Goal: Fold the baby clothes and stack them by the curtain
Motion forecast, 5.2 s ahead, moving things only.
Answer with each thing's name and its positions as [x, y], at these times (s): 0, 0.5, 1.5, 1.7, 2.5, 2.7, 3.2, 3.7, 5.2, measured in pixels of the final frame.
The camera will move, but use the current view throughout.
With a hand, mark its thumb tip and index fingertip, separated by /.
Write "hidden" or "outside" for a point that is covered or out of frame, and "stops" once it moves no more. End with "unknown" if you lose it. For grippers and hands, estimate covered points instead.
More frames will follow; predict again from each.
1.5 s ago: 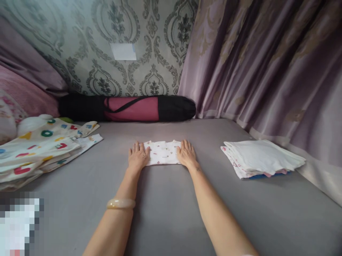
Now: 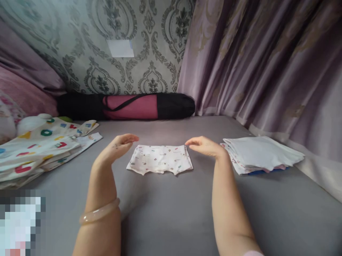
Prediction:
left hand: [133, 144]/[139, 140] [151, 153]/[159, 148] [156, 148]/[154, 143] [148, 147]/[145, 142] [134, 139]/[132, 135] [131, 140]/[129, 137] [130, 141]/[128, 138] [138, 141]/[139, 137] [139, 153]/[135, 150]
right hand: [191, 146]/[184, 145] [157, 155]/[160, 144] [172, 149]/[175, 141] [175, 148]/[179, 141] [158, 153]/[160, 144] [155, 151]/[158, 142] [144, 152]/[149, 142] [138, 153]/[141, 144] [188, 151]/[189, 147]

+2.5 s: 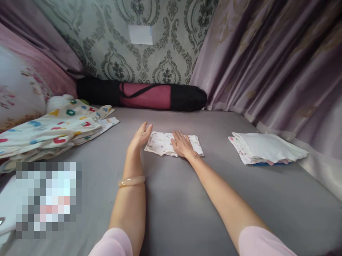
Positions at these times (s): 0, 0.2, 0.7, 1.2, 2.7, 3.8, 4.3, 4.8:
white baby top with tiny prints: [171, 144] [171, 144] [171, 144] [171, 144] [177, 146] [272, 149] outside outside
left hand: [151, 125]/[148, 122] [148, 126]/[145, 124] [146, 127]/[144, 125] [154, 128]/[153, 124] [154, 139]/[149, 136] [220, 129]/[214, 127] [262, 136]/[259, 133] [258, 141]/[245, 136]
right hand: [172, 140]/[173, 133] [169, 138]/[171, 131] [159, 138]/[163, 130] [155, 138]/[156, 131] [199, 140]/[199, 138] [252, 142]/[249, 141] [304, 142]/[297, 136] [299, 143]/[295, 138]

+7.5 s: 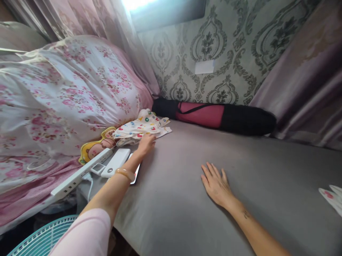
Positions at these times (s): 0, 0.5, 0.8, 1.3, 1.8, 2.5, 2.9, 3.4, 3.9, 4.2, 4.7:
baby shirt with colorful letters: [140, 127] [141, 126] [151, 122] [196, 154] [224, 160] [241, 218] [257, 224] [267, 228] [262, 227] [268, 228] [266, 228]
left hand: [155, 142]/[157, 140] [140, 131]/[140, 132] [145, 105]/[147, 106] [218, 106]/[212, 108] [205, 117]/[208, 115] [219, 148]/[222, 163] [242, 166]/[238, 168] [291, 173]/[273, 189] [229, 166]/[236, 159] [241, 163]/[238, 163] [253, 163]/[247, 162]
right hand: [203, 176]/[202, 166] [203, 176]/[202, 166] [203, 176]/[202, 166] [234, 161]/[243, 148] [317, 175]/[303, 164] [253, 191]/[245, 178] [309, 209]/[294, 208] [289, 189]/[269, 178] [322, 192]/[304, 189] [328, 193]/[309, 188] outside/[329, 186]

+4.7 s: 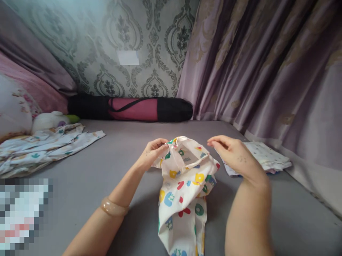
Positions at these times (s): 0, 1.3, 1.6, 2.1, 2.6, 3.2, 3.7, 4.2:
baby shirt with colorful letters: [184, 191] [182, 193] [182, 194] [181, 194] [155, 150] [139, 109] [149, 133] [153, 134]
left hand: [170, 145]/[169, 145] [175, 150]/[176, 142] [172, 147]/[172, 147] [164, 146]/[163, 145] [112, 94]/[116, 96] [76, 48]/[84, 49] [104, 70]/[115, 80] [118, 80]/[124, 86]
right hand: [213, 146]/[207, 145] [176, 144]/[173, 147] [206, 139]/[202, 139] [195, 156]/[192, 155] [183, 104]/[180, 107] [174, 56]/[174, 66] [172, 85]/[170, 93] [173, 89]/[172, 98]

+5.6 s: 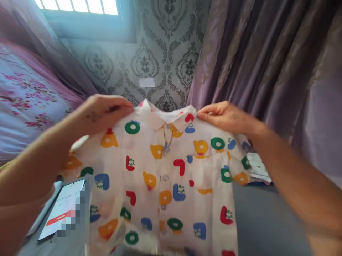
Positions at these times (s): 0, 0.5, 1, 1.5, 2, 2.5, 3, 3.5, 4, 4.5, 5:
baby shirt with colorful letters: [163, 181] [170, 199] [164, 188] [165, 187] [164, 186] [164, 183] [165, 183] [164, 183] [164, 184] [165, 186] [165, 189]
left hand: [129, 111]/[130, 112] [151, 157]/[153, 156] [152, 147]/[152, 148] [158, 145]/[156, 147] [156, 146]/[154, 147] [132, 168]/[128, 170] [125, 210]/[123, 202] [128, 203]/[126, 194] [120, 209]/[121, 201] [122, 214]/[122, 214] [131, 175]/[127, 182]
right hand: [198, 116]/[195, 122] [184, 156]/[184, 156] [182, 149]/[181, 150] [177, 147]/[178, 149] [179, 143]/[182, 150] [202, 154]/[203, 154] [209, 195]/[208, 193] [209, 218]/[202, 201] [209, 213]/[199, 203] [218, 207]/[206, 205] [191, 179]/[190, 166]

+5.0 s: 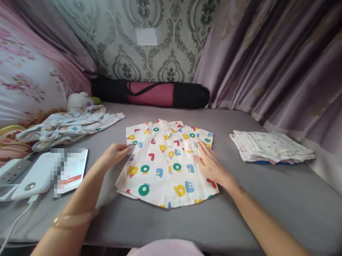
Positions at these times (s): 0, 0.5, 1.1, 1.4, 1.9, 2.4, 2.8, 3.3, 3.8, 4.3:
left hand: [133, 148]/[130, 154] [132, 136]/[128, 138] [152, 147]/[151, 139] [154, 159]/[155, 147] [163, 200]/[168, 168] [154, 175]/[155, 163] [184, 130]/[189, 128] [189, 127]/[189, 128] [189, 127]/[191, 125] [215, 145]/[209, 139]
right hand: [196, 155]/[195, 142] [181, 153]/[184, 141] [186, 147]/[191, 138] [187, 151]/[189, 141] [174, 185]/[172, 165] [176, 190]/[169, 172] [198, 182]/[200, 166] [200, 182]/[200, 167] [205, 180]/[204, 167] [213, 180]/[213, 183]

